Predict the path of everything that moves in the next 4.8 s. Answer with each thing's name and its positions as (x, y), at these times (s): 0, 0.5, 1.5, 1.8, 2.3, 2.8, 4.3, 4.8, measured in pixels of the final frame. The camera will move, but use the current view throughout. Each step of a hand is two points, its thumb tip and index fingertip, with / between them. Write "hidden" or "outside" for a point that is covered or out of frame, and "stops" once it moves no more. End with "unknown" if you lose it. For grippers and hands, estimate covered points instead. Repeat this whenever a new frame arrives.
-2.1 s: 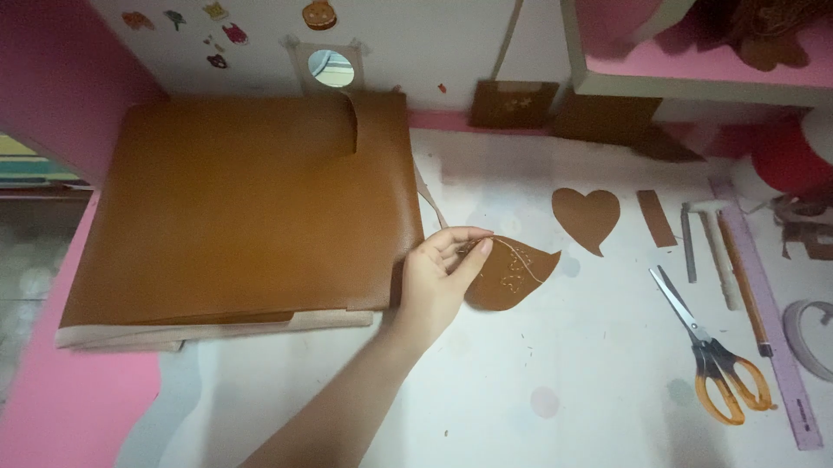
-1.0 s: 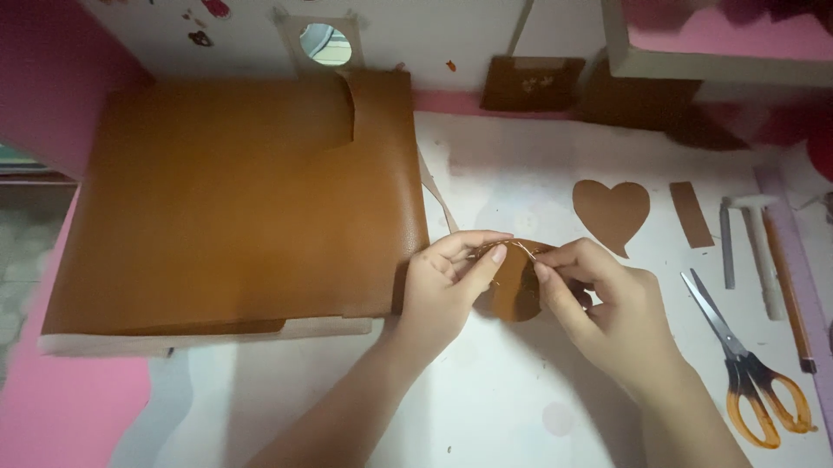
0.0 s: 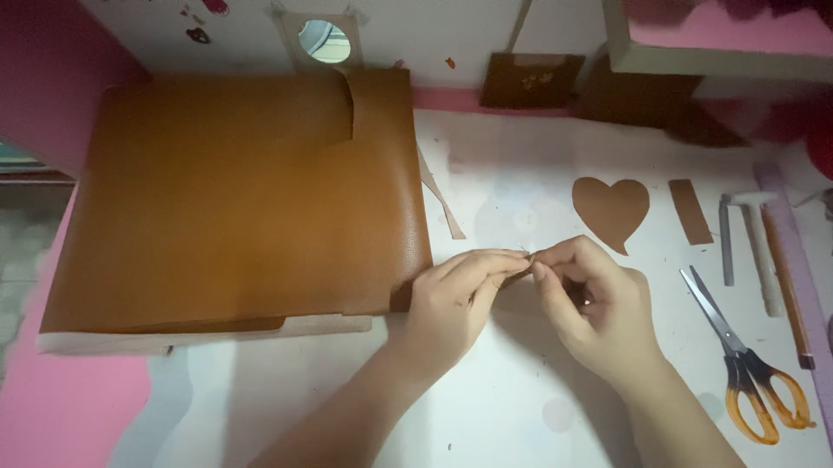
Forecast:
stitched brown leather heart: (515, 270) (518, 264) (508, 265) (518, 265) (516, 271) (524, 292) (539, 315) (544, 322)
sewing needle with white thread: (531, 257) (531, 265) hidden hidden (551, 246) (603, 265) (622, 221) (660, 209)
left hand: (506, 260)/(521, 261) (503, 264)/(524, 274) (484, 234)/(480, 218) (483, 234)/(479, 224) (510, 260)/(493, 222) (515, 280)/(526, 272) (536, 287)/(539, 277) (540, 295)/(544, 286)
right hand: (539, 271)/(532, 270) (539, 267)/(532, 261) (826, 242)/(826, 239) (569, 301)/(566, 267) (559, 249)/(566, 257) (628, 236)/(621, 256) (634, 210)/(613, 230) (684, 197)/(670, 210)

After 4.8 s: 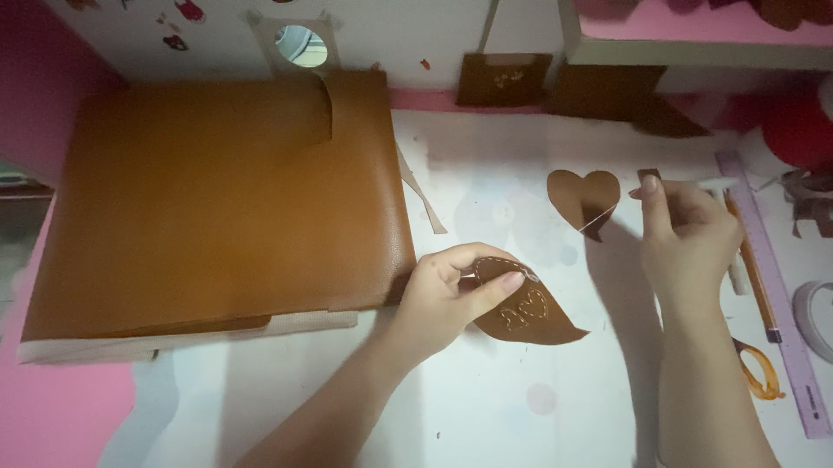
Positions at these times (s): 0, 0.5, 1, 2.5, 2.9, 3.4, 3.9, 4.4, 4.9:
stitched brown leather heart: (523, 304) (529, 324) (526, 329) (515, 280) (512, 279) (511, 283) (511, 284) (514, 268) (504, 234)
sewing needle with white thread: (630, 195) (634, 198) (633, 201) (588, 241) (548, 260) (527, 263) (525, 262) (525, 264) (535, 261)
left hand: (518, 278)/(522, 270) (526, 292)/(530, 288) (527, 297)/(527, 295) (506, 261)/(509, 254) (497, 259)/(505, 249) (500, 258)/(507, 251) (504, 261)/(510, 252) (497, 274)/(506, 266) (485, 250)/(491, 243)
right hand: (651, 182)/(640, 196) (652, 180)/(640, 201) (652, 186)/(641, 206) (609, 232)/(599, 242) (564, 270)/(564, 270) (541, 281)/(547, 284) (541, 280)/(543, 283) (538, 276)/(532, 276) (552, 275)/(551, 276)

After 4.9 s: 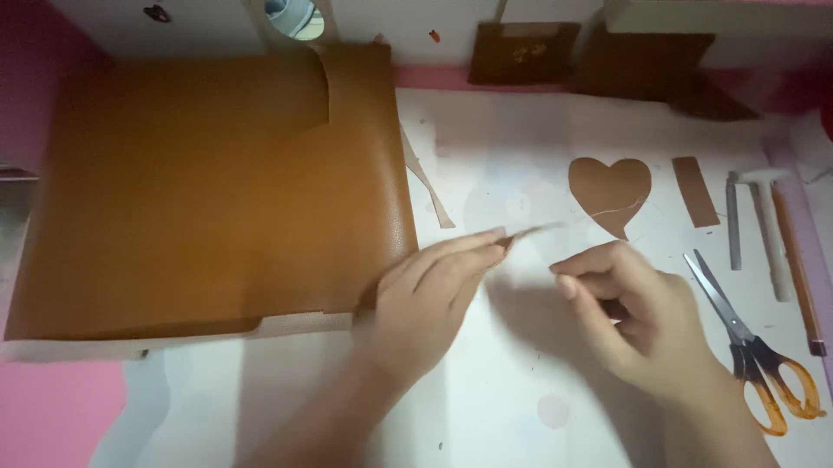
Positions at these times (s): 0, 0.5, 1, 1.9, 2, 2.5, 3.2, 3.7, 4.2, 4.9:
stitched brown leather heart: (515, 239) (528, 265) (529, 271) (526, 323) (528, 324) (519, 297) (520, 292) (524, 273) (509, 276) (539, 281)
sewing needle with white thread: (551, 268) (561, 267) (557, 273) (541, 275) (541, 273) (574, 252) (534, 255) (532, 261) (533, 268) (549, 292)
left hand: (492, 257)/(500, 250) (523, 294)/(519, 274) (523, 294)/(523, 288) (515, 277)/(517, 278) (514, 278)/(518, 281) (505, 268)/(512, 256) (509, 265)/(516, 255) (504, 275)/(513, 268) (514, 280)/(516, 252) (520, 302)/(526, 301)
right hand: (570, 284)/(568, 285) (596, 250)/(575, 272) (605, 252)/(573, 278) (550, 278)/(549, 276) (550, 278)/(547, 274) (584, 252)/(590, 251) (552, 262)/(548, 260) (546, 264)/(541, 267) (541, 275)/(540, 276) (552, 291)/(557, 292)

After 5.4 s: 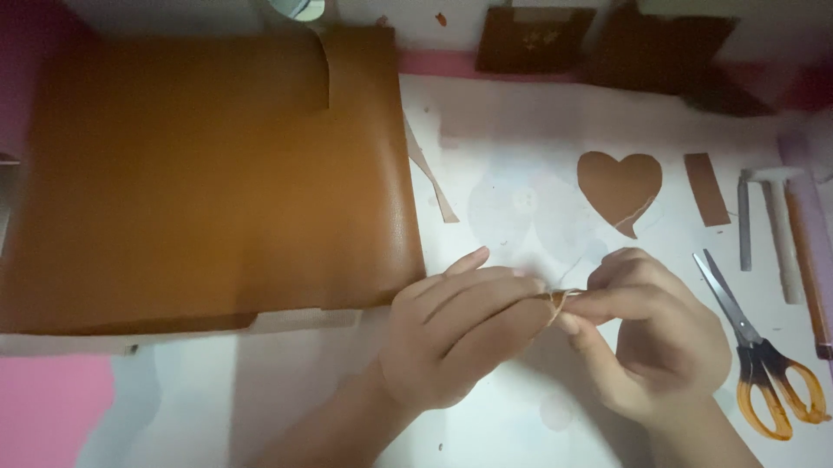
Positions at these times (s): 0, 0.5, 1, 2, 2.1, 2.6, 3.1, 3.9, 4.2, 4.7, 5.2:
stitched brown leather heart: (547, 299) (536, 291) (534, 294) (540, 307) (532, 312) (522, 335) (523, 319) (518, 326) (519, 330) (519, 326) (526, 320)
sewing needle with white thread: (558, 308) (595, 298) (578, 309) (561, 289) (556, 278) (543, 283) (536, 264) (532, 269) (533, 272) (529, 263) hidden
left hand: (523, 309)/(542, 306) (528, 298)/(538, 310) (540, 296)/(547, 319) (543, 292)/(535, 285) (527, 278)/(535, 272) (527, 280)/(525, 284) (518, 271)/(516, 272) (513, 273)/(509, 282) (515, 277)/(510, 286) (514, 272)/(508, 281) (517, 268)/(518, 269)
right hand: (565, 310)/(570, 307) (610, 279)/(617, 284) (646, 267)/(598, 294) (598, 275)/(578, 281) (579, 272)/(571, 269) (551, 285)/(553, 285) (543, 277)/(538, 270) (537, 269)/(536, 266) (535, 275)/(534, 272) (528, 277)/(530, 276) (520, 284)/(516, 268)

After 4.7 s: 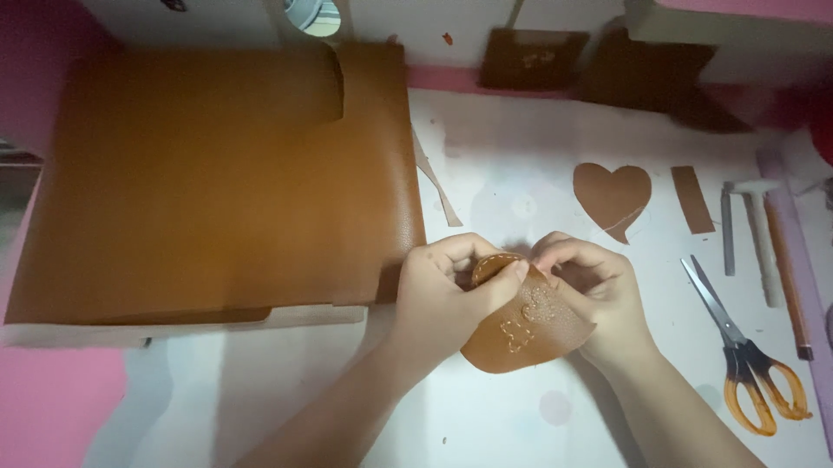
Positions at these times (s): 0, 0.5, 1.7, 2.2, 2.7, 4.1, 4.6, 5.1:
stitched brown leather heart: (525, 320) (531, 314) (536, 324) (536, 319) (524, 306) (370, 196) (517, 256) (526, 267)
sewing needle with white thread: (532, 263) hidden hidden hidden hidden hidden (582, 259) (535, 257)
left hand: (520, 270)/(514, 279) (523, 265)/(524, 267) (523, 266)/(520, 272) (522, 264)/(518, 271) (508, 260)/(505, 269) (329, 171)/(326, 165) (493, 242)/(497, 214) (513, 256)/(525, 244)
right hand: (531, 276)/(534, 275) (525, 281)/(521, 267) (532, 280)/(530, 273) (530, 281)/(524, 263) (554, 247)/(543, 231) unknown

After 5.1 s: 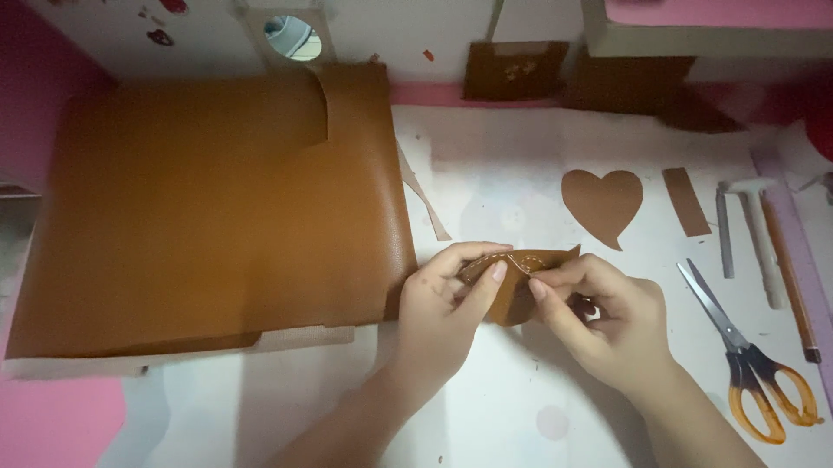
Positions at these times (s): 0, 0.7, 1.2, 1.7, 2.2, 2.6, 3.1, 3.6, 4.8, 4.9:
stitched brown leather heart: (513, 278) (519, 274) (516, 258) (513, 265) (510, 268) (487, 241) (515, 261) (520, 268) (524, 282) (525, 284)
sewing needle with white thread: (522, 268) (521, 266) (521, 276) (523, 285) (526, 295) (508, 317) (570, 265) (588, 301) (546, 293) (537, 293)
left hand: (499, 268)/(511, 255) (498, 269)/(499, 263) (477, 276)/(506, 281) (493, 284)/(499, 264) (490, 274)/(495, 258) (467, 257)/(468, 239) (492, 274)/(501, 276) (492, 286)/(504, 287) (496, 279)/(505, 302) (498, 279)/(504, 301)
right hand: (539, 287)/(542, 294) (539, 286)/(542, 291) (536, 289)/(537, 294) (533, 296)/(531, 301) (536, 311)/(535, 310) (522, 348)/(522, 354) (591, 266)/(578, 262) (622, 298)/(634, 296) (555, 296)/(561, 293) (538, 307)/(545, 291)

